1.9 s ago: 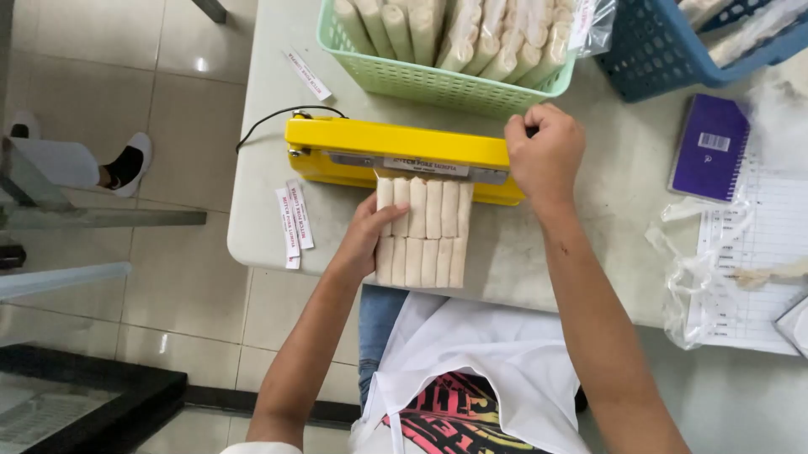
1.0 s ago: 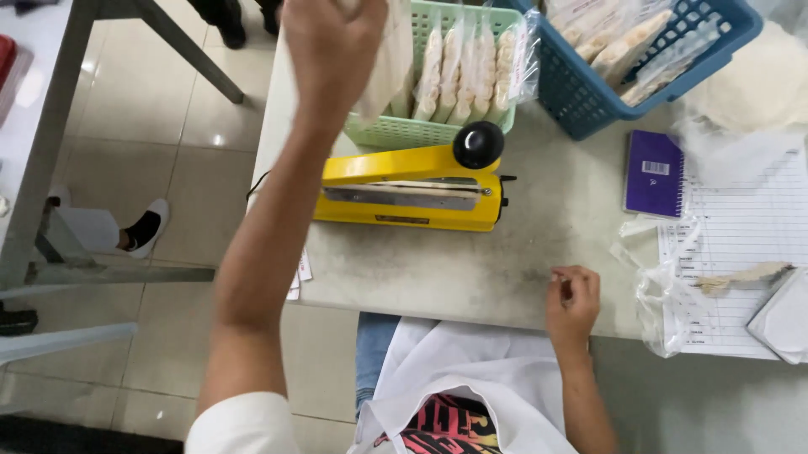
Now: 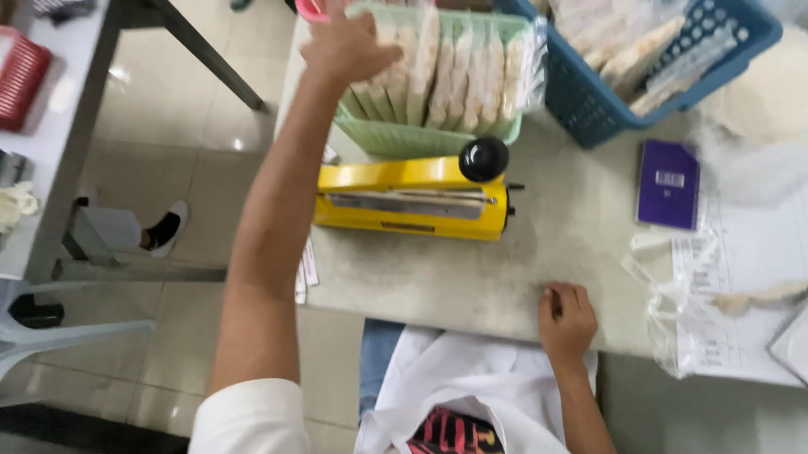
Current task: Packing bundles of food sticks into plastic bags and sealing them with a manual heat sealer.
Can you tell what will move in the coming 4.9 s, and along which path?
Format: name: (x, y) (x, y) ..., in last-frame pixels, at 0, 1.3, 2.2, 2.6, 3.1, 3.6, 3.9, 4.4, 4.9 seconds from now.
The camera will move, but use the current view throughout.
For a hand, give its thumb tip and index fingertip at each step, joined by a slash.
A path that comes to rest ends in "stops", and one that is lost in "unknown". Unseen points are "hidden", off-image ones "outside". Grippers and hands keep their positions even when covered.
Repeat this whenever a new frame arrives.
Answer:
stack of bagged food sticks: (376, 73) hidden (606, 301) (611, 299) (595, 274) (592, 261) (602, 262) (606, 259) (618, 293)
right hand: (553, 290)/(550, 288) (641, 262)/(574, 253) (676, 291)/(637, 278) (670, 292)/(626, 280) (629, 318)/(656, 269) (606, 298)/(628, 256) (609, 298)/(629, 257) (610, 292)/(626, 259) (658, 279)/(688, 285)

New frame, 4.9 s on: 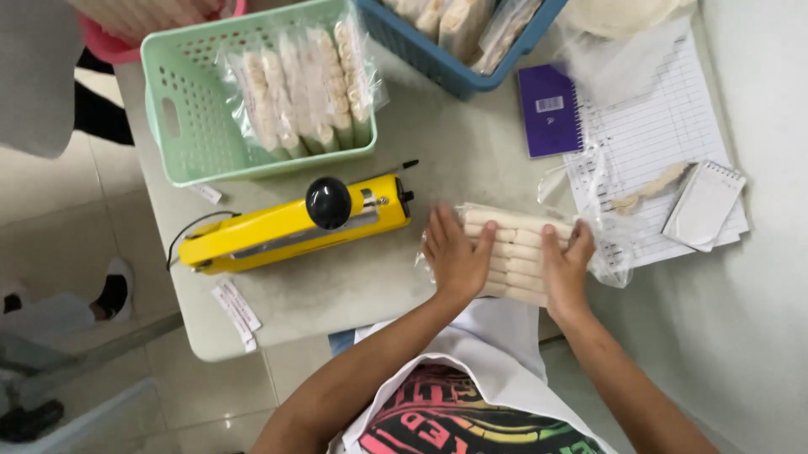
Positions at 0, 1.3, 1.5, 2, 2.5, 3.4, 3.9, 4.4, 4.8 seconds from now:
stack of bagged food sticks: (511, 256) (511, 252) (479, 251) (483, 233) (481, 266) stops
plastic bag of food sticks: hidden hidden hidden hidden (491, 247) (350, 310) (340, 284) (313, 286) (316, 274)
left hand: (493, 220)/(444, 202) (494, 251)/(487, 215) (572, 286)/(568, 240) (490, 270)/(478, 227) (410, 270)/(412, 273) (314, 336)/(309, 309) (328, 288)/(329, 262) (299, 276)/(302, 253) (293, 281)/(296, 255)
right hand: (544, 228)/(574, 219) (554, 247)/(578, 215) (483, 287)/(478, 241) (489, 260)/(491, 220) (460, 204)/(464, 195) (408, 288)/(404, 291) (346, 200)/(355, 210) (287, 291)/(268, 273) (280, 219)/(285, 201)

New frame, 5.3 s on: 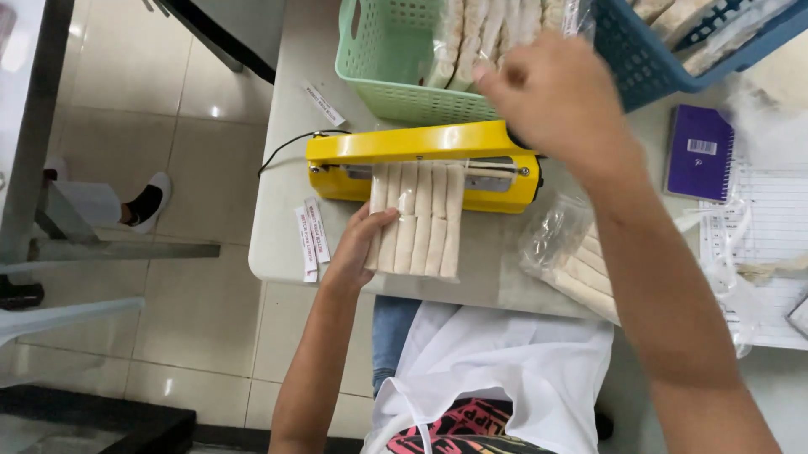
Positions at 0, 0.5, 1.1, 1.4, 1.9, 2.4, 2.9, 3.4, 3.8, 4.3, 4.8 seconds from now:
yellow heat sealer with lever: (423, 144) (414, 165) (416, 160) (421, 157) (421, 148) stops
plastic bag of food sticks: (417, 218) (417, 231) (415, 225) (415, 222) (431, 254) (452, 258) (454, 254) (450, 253) (460, 265) (446, 261) (470, 268)
white printed paper label: (306, 240) (306, 240) (306, 240) (306, 240) (306, 240) (301, 242) (245, 216) (255, 242) (419, 270) (462, 254) (486, 261)
left hand: (393, 215)/(398, 203) (398, 213)/(395, 195) (398, 214)/(402, 201) (403, 215)/(407, 205) (419, 278)/(421, 249) (316, 258)/(291, 255) (259, 233)/(246, 231) (292, 229)/(282, 230) (455, 257)/(450, 250) (463, 272)/(472, 241) (467, 254)/(464, 256)
right hand: (486, 70)/(507, 98) (512, 129)/(518, 155) (510, 129)/(520, 157) (506, 124)/(520, 150) (485, 234)/(477, 237) (488, 261)/(491, 262) (489, 249)/(488, 257) (495, 251)/(489, 255) (470, 272)/(478, 256) (469, 266)/(474, 258) (485, 266)/(496, 251)

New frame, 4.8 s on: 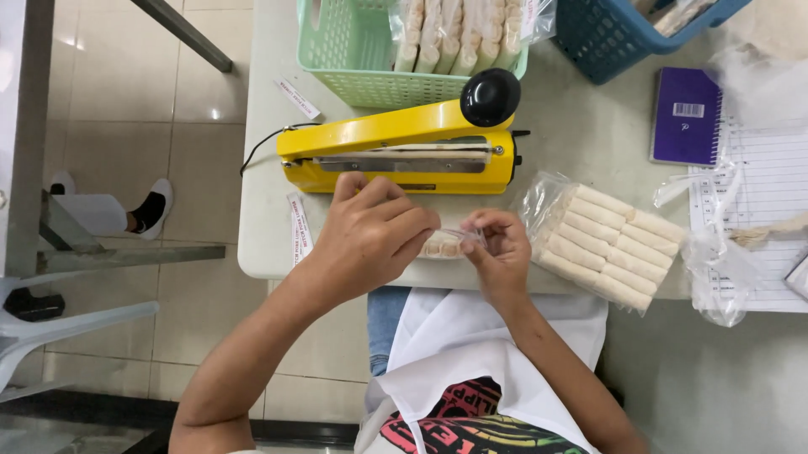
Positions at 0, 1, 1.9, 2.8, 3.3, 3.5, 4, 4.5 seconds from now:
plastic bag of food sticks: (442, 243) (446, 238) (433, 235) (422, 227) (420, 225) (417, 226) (414, 227) (320, 13)
white printed paper label: (454, 235) (444, 229) (437, 225) (419, 154) (420, 154) (419, 157) (417, 161) hidden
left hand: (433, 229)/(430, 231) (413, 234)/(425, 233) (415, 262)/(415, 208) (402, 196)/(413, 188) (405, 198)/(412, 192) (408, 193)/(412, 190) (401, 205)/(405, 190) outside
right hand: (460, 241)/(472, 226) (493, 234)/(481, 230) (501, 218)/(491, 219) (459, 82)/(481, 106) (483, 114)/(494, 131) (481, 115)/(496, 134) (466, 87)/(477, 96) (523, 254)/(540, 247)

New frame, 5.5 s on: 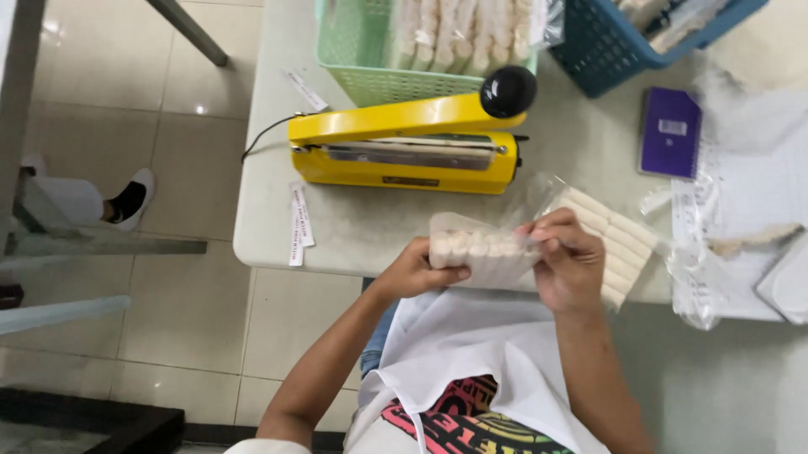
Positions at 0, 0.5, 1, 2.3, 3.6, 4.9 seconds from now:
plastic bag of food sticks: (482, 252) (425, 198) (416, 194) (410, 195) (452, 227) (495, 236)
left hand: (468, 276)/(471, 253) (417, 187)/(413, 181) (401, 181)/(403, 181) (401, 178)/(399, 178) (289, 185)/(285, 188) (519, 244)/(498, 232)
right hand: (552, 237)/(538, 234) (477, 121)/(483, 123) (502, 25)/(503, 49) (488, 110)/(502, 129) (494, 231)/(493, 227) (504, 229)/(499, 234)

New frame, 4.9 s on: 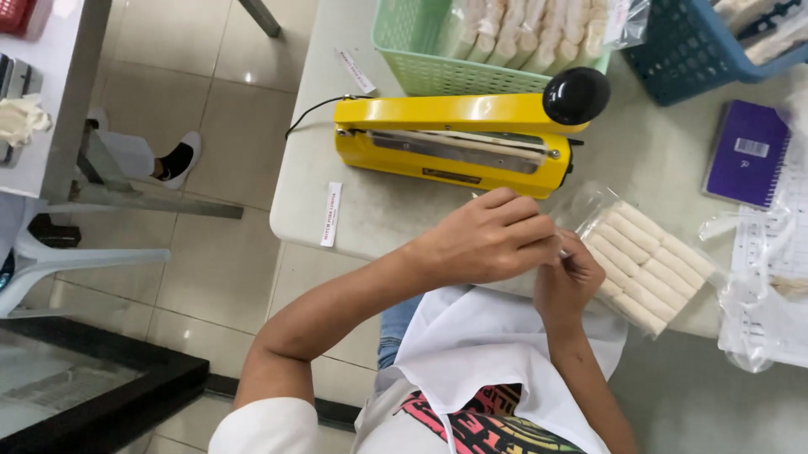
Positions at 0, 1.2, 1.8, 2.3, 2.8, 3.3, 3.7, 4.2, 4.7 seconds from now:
yellow heat sealer with lever: (461, 113) (461, 113) (461, 113) (461, 113) (450, 127) (449, 128) (455, 113) (468, 112) (468, 112)
plastic bag of food sticks: (537, 246) (517, 234) (499, 214) (459, 212) (459, 209) (455, 209) (435, 219) outside outside
white printed paper label: hidden (539, 227) (503, 175) (465, 144) (467, 145) (465, 145) (450, 158) hidden hidden
left hand: (565, 261)/(544, 244) (489, 223)/(506, 223) (495, 218)/(490, 203) (454, 183)/(459, 179) (461, 183)/(454, 190) (461, 180)/(455, 186) (427, 197)/(433, 181) outside (458, 89)/(458, 71)
right hand: (546, 238)/(540, 243) (574, 232)/(555, 228) (568, 169)/(568, 167) (615, 32)/(614, 35) (546, 121)/(552, 130) (546, 122)/(551, 134) (551, 122)/(559, 88) (557, 255)/(570, 251) (619, 265)/(615, 262)

